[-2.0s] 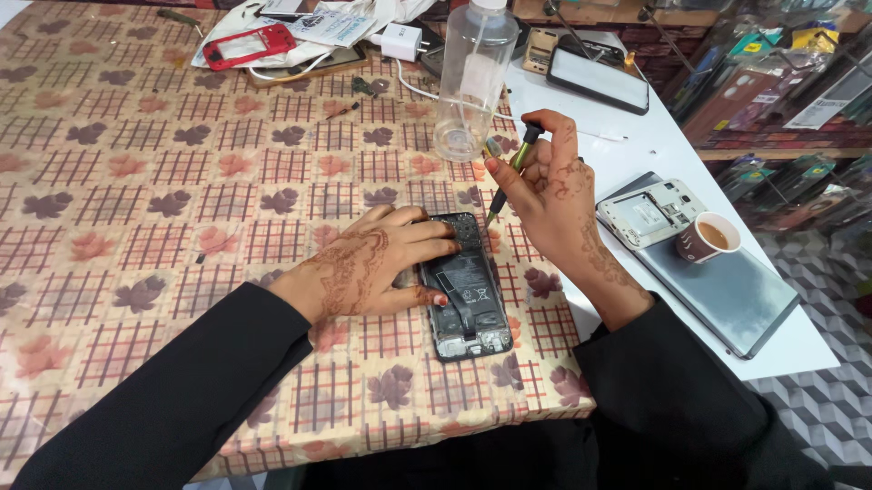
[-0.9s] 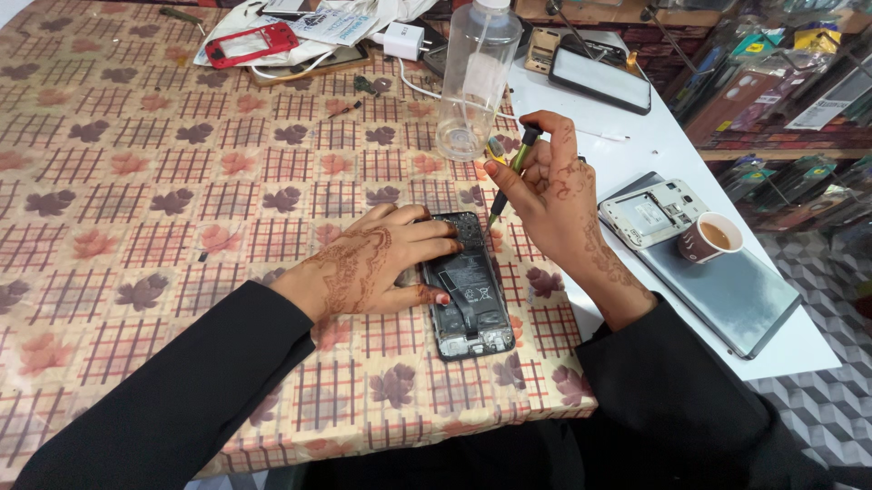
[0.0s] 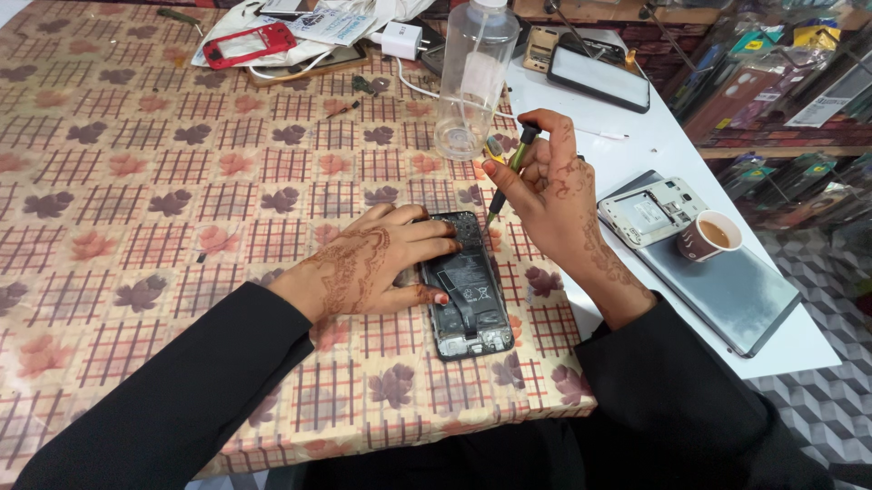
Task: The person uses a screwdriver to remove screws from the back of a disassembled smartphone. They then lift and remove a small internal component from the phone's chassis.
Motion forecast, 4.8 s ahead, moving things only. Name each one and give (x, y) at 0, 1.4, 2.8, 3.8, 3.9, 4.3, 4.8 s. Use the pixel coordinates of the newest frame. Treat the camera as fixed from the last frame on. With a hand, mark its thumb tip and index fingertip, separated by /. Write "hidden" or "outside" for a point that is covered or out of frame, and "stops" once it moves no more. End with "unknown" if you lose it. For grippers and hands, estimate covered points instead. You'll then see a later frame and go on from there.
green and black precision screwdriver: (510, 171) (508, 174) (490, 186) (492, 194) (495, 200) (498, 193) (488, 195)
left hand: (442, 304)/(450, 250) (440, 303)/(451, 249) (461, 310)/(466, 246) (376, 213)/(384, 202) (354, 200)/(365, 185) (331, 206)/(346, 188) (341, 208)/(358, 199)
right hand: (490, 166)/(523, 122) (487, 168)/(521, 123) (487, 198)/(502, 129) (493, 207)/(511, 161) (475, 221)/(517, 160) (488, 210)/(520, 154) (487, 204)/(505, 153)

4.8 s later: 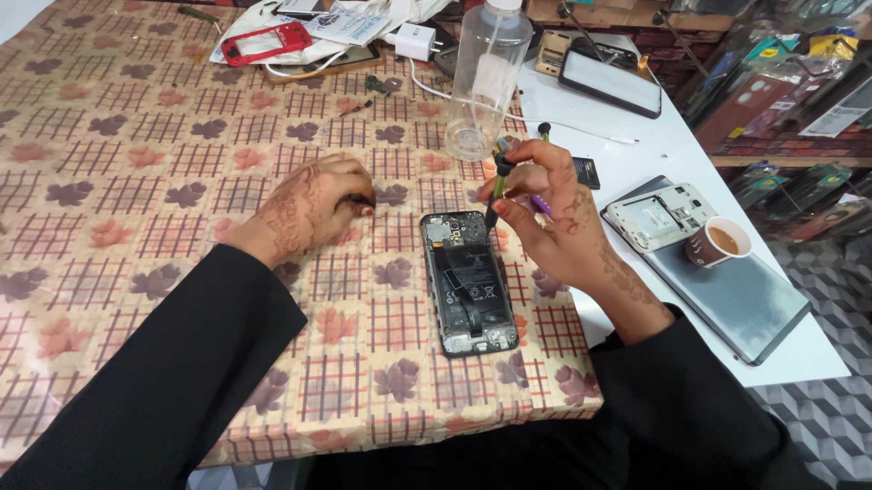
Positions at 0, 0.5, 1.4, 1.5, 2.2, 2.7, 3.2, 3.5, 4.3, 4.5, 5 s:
green and black precision screwdriver: (496, 195) (504, 194) (510, 196) (505, 190) (505, 195) (507, 195) (510, 187) (482, 212) (500, 190) stops
left hand: (350, 206)/(368, 198) (346, 207)/(364, 189) (357, 219)/(370, 193) (354, 215)/(370, 196) (392, 235)/(413, 225) (416, 252)/(415, 230) (395, 235)/(410, 222) (395, 233)/(408, 222) (414, 251)/(407, 215) (412, 258)/(413, 211) (415, 261)/(413, 213)
right hand: (495, 204)/(513, 153) (498, 202)/(522, 157) (489, 215)/(538, 155) (493, 210)/(531, 156) (494, 213)/(529, 159) (493, 217)/(538, 162) (502, 197)/(549, 156) (482, 220)/(531, 187) (501, 196)/(556, 174) (501, 190)/(556, 171) (497, 180)/(553, 167)

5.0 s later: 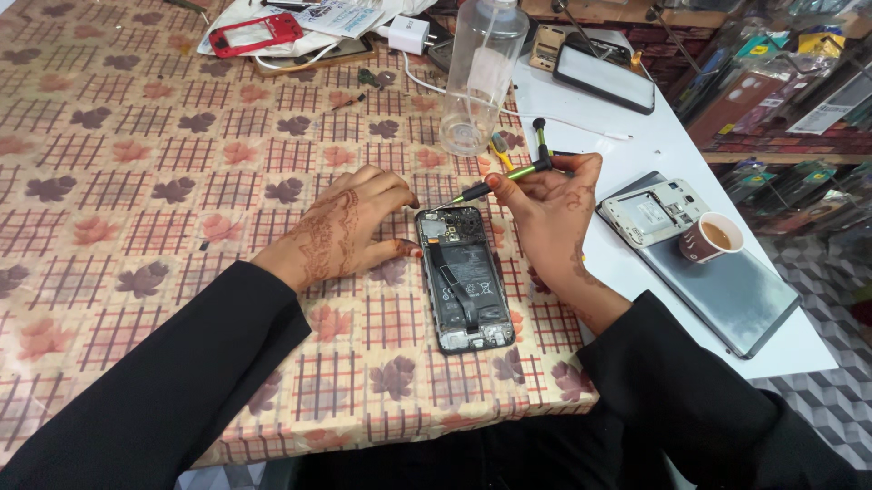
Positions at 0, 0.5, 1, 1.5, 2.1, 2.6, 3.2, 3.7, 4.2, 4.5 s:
green and black precision screwdriver: (495, 182) (489, 185) (488, 186) (488, 183) (481, 172) (468, 159) (461, 166) (458, 167) (445, 164) (427, 173)
left hand: (411, 257)/(409, 208) (410, 258)/(410, 209) (413, 258)/(413, 206) (407, 255)/(414, 213) (401, 250)/(395, 227) (408, 257)/(408, 223) (406, 256)/(391, 232) stops
right hand: (494, 176)/(550, 163) (493, 177)/(540, 166) (494, 178)/(539, 165) (492, 174)/(542, 163) (482, 172)/(530, 147) (470, 155)/(510, 119) (459, 169)/(495, 122) (454, 170)/(489, 125) (441, 168)/(466, 124) (413, 196)/(440, 149)

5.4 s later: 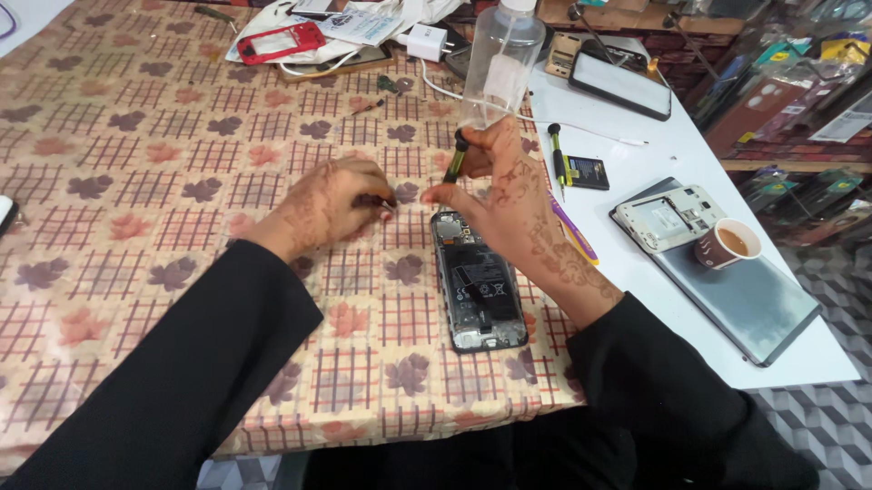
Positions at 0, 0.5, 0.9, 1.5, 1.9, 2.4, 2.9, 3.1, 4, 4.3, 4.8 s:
green and black precision screwdriver: (452, 170) (453, 173) (466, 172) (463, 174) (459, 168) (455, 169) (459, 177) (463, 169) (437, 195) (469, 171) (491, 169)
left hand: (379, 214)/(387, 198) (380, 215)/(396, 201) (377, 226)/(407, 191) (387, 218)/(404, 209) (407, 242)/(420, 236) (389, 223)/(409, 214) (378, 225)/(409, 212) (388, 225)/(402, 218) stops
right hand: (435, 193)/(474, 146) (439, 176)/(473, 141) (453, 176)/(503, 140) (466, 171)/(497, 146) (446, 188)/(491, 135) (453, 183)/(485, 137) (451, 189)/(494, 147) (461, 191)/(497, 128) (432, 220)/(466, 145) (456, 201)/(498, 118) (484, 189)/(511, 108)

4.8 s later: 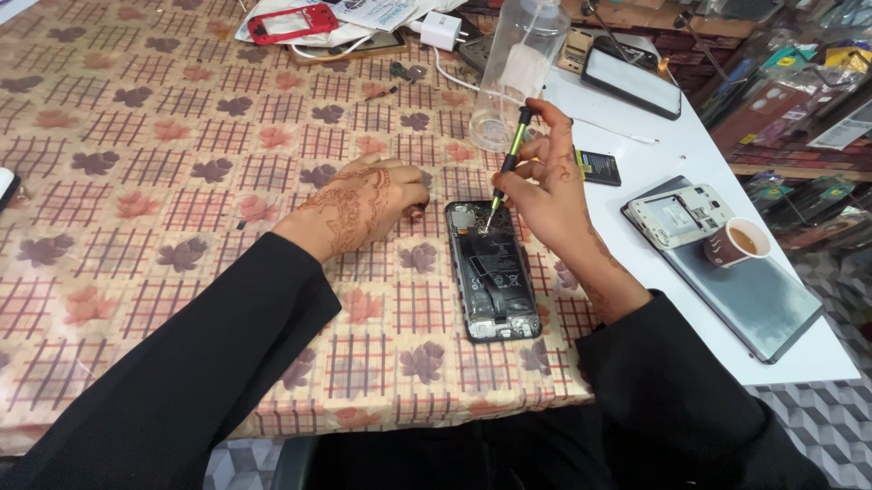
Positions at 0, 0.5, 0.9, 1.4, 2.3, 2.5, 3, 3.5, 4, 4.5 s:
green and black precision screwdriver: (510, 162) (507, 163) (525, 151) stops
right hand: (501, 182)/(533, 102) (499, 182)/(528, 104) (516, 169)/(556, 92) stops

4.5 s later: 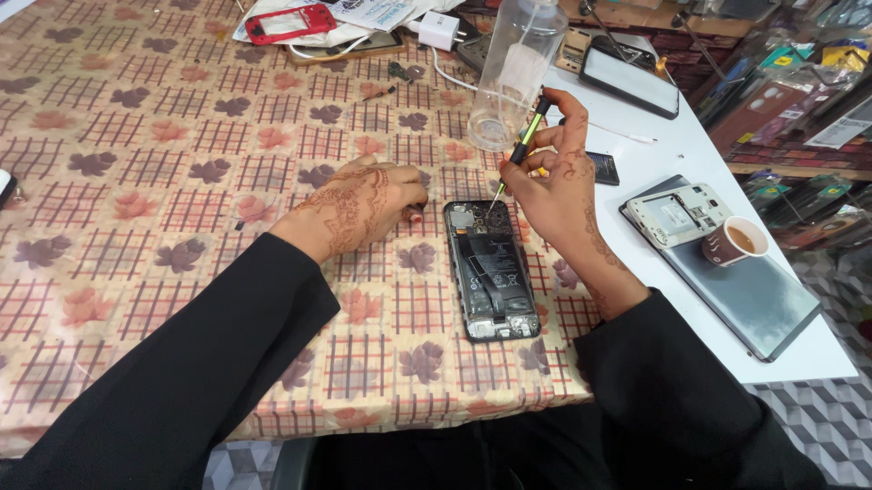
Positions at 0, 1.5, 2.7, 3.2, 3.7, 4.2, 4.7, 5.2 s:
green and black precision screwdriver: (519, 151) (509, 165) (516, 166) (516, 168) (524, 168) (519, 176) stops
right hand: (509, 166)/(552, 89) (507, 179)/(534, 118) (512, 166)/(542, 128) (505, 173)/(546, 135) (532, 152)/(556, 141) (504, 177)/(541, 158) (507, 173)/(547, 150) (516, 159)/(548, 148)

